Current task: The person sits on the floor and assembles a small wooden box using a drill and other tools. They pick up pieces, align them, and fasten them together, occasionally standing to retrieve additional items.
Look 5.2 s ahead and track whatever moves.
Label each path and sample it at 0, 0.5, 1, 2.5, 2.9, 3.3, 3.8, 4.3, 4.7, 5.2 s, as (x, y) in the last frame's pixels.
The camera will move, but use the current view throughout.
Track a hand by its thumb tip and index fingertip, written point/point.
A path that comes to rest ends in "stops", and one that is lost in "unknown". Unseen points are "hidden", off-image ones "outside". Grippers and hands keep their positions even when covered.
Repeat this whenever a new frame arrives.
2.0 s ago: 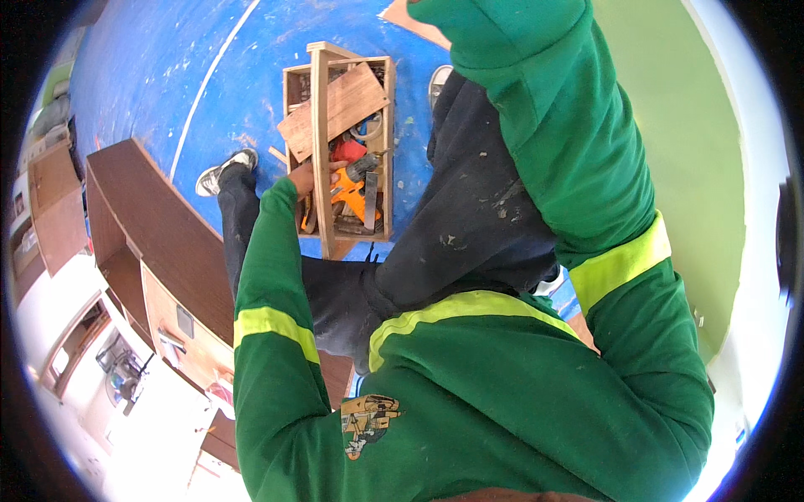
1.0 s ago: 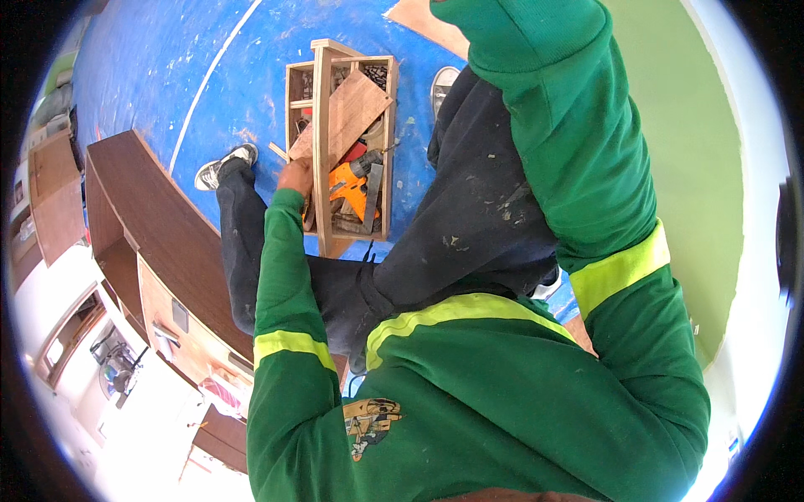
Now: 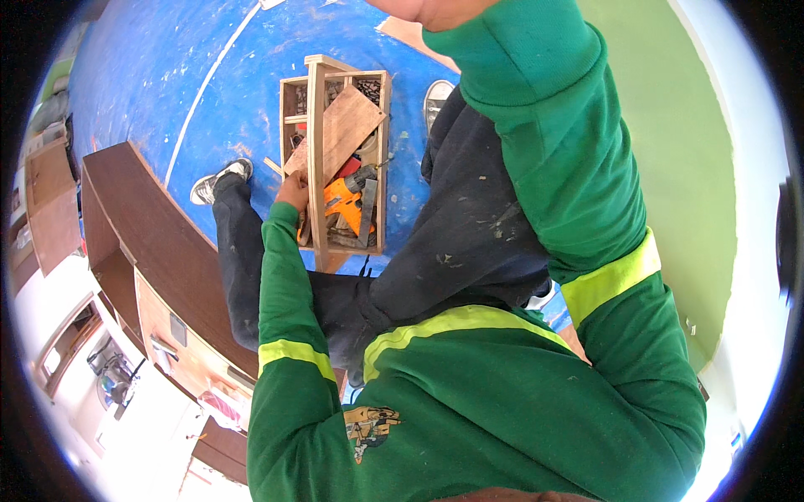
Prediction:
wooden toolbox with handle: (334, 164) (334, 164) (334, 164) (334, 164) (334, 164) (334, 164) (317, 113) (313, 93) stops
plywood toolbox lid board: (335, 136) (326, 107) (328, 100) (277, 47) stops
small pale wood strip: (273, 166) (273, 166) (273, 166) (273, 166) (273, 166) (273, 166) (273, 166) (263, 176) (257, 182) (323, 98)
worn wooden block tool: hidden hidden hidden (306, 165) (303, 162) (297, 178) (292, 120) stops
left hand: (313, 184)/(306, 178) (285, 133)/(276, 134) (278, 126)/(262, 123) (306, 181)/(298, 171) (315, 187)/(312, 180) (332, 183)/(328, 175) (321, 104)/(323, 117) (275, 169)/(254, 173) (273, 186)/(266, 182) (298, 125)/(287, 106)

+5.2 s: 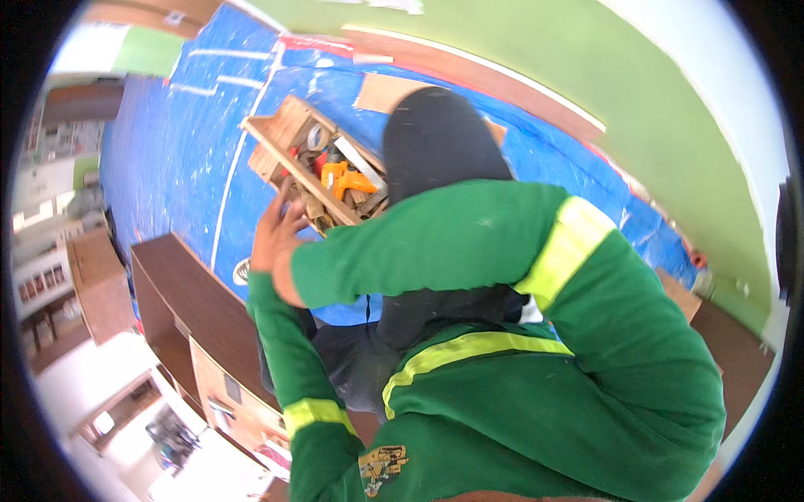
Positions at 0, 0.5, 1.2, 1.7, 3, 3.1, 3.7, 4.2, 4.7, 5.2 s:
small pale wood strip: (331, 171) (390, 76) stops
metal try square: (359, 163) (359, 163) (359, 163) (359, 163) (336, 156) (336, 156) (322, 170) (343, 177) stops
left hand: (298, 201)/(291, 187) (243, 312)/(226, 287) (292, 293)/(275, 278) (287, 294)/(273, 280) (290, 251)/(276, 235) (291, 251)/(276, 236) (288, 244)/(272, 230) (293, 243)/(280, 232) (280, 238)/(268, 224) (283, 234)/(268, 214)
right hand: (337, 272)/(327, 261) (318, 298)/(308, 281) (451, 117)/(464, 102) (416, 100)/(425, 99) (369, 166)/(366, 154) (369, 162)/(369, 152) (356, 170)/(364, 151) (362, 167)/(355, 139) (337, 169)/(342, 152) (361, 187)/(341, 164)

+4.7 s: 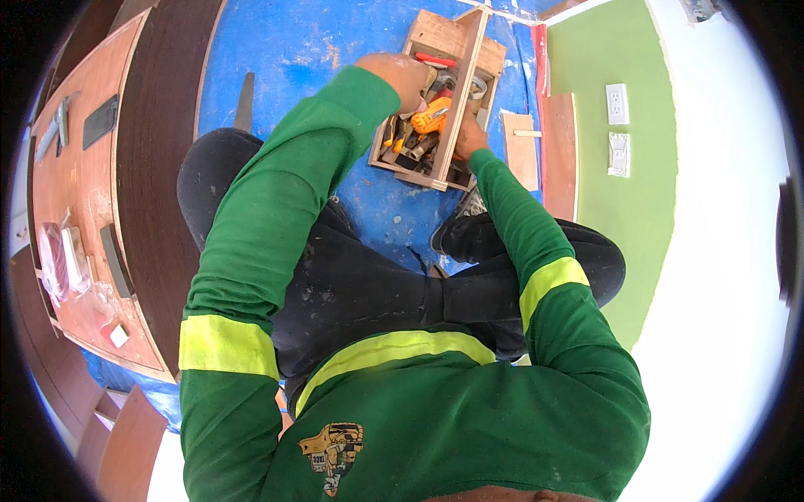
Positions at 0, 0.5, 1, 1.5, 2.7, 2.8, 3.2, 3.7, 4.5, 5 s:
orange cordless drill: (432, 115) (428, 128) (434, 139) stops
dark rectangular sharpening stone: (117, 260) (117, 260) (117, 260) (117, 260) (112, 244) (104, 207) (511, 148) (450, 101) (463, 123) (463, 123)
left hand: (417, 105)/(417, 78) (426, 108)/(432, 77) (425, 113)/(429, 83) (430, 118)/(421, 92) (124, 243)/(102, 237) (117, 202)/(94, 192) (481, 161)/(474, 114) (442, 109)/(414, 85) (469, 105)/(454, 46) (129, 200)/(118, 167)
right hand: (448, 117)/(456, 112) (441, 148)/(451, 118) (444, 152)/(451, 144) (442, 158)/(439, 142) (564, 135)/(570, 95) (572, 139)/(580, 101) (574, 133)/(590, 98) (598, 161)/(610, 130) (612, 150)/(619, 114) (611, 189)/(621, 180)

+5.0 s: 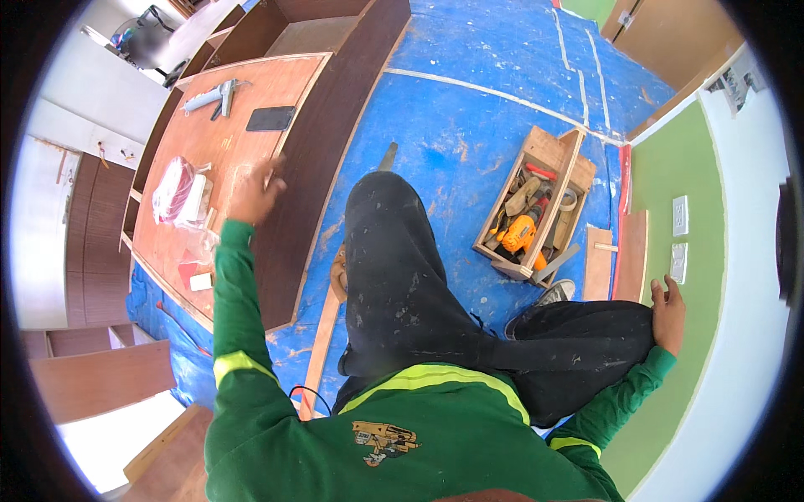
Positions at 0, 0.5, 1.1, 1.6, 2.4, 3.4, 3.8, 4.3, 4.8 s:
black smartphone: (270, 119) (265, 112) (261, 135) (524, 243) (552, 226) (566, 228) (580, 234) (586, 234) (588, 236)
left hand: (277, 188)/(278, 159) (253, 128)/(270, 99) (242, 148)/(253, 130) (495, 252)/(513, 226) (536, 216)/(540, 226) (534, 213)/(538, 209) (515, 175)/(526, 172) (511, 172)/(510, 169) (511, 168)/(513, 170)
right hand: (658, 282)/(669, 277) (656, 290)/(667, 289) (645, 309)/(660, 302) (518, 247)/(536, 208) (557, 237)/(562, 227) (575, 239)/(581, 228) (589, 248)/(594, 236) (593, 252)/(598, 239) (597, 253)/(599, 241)

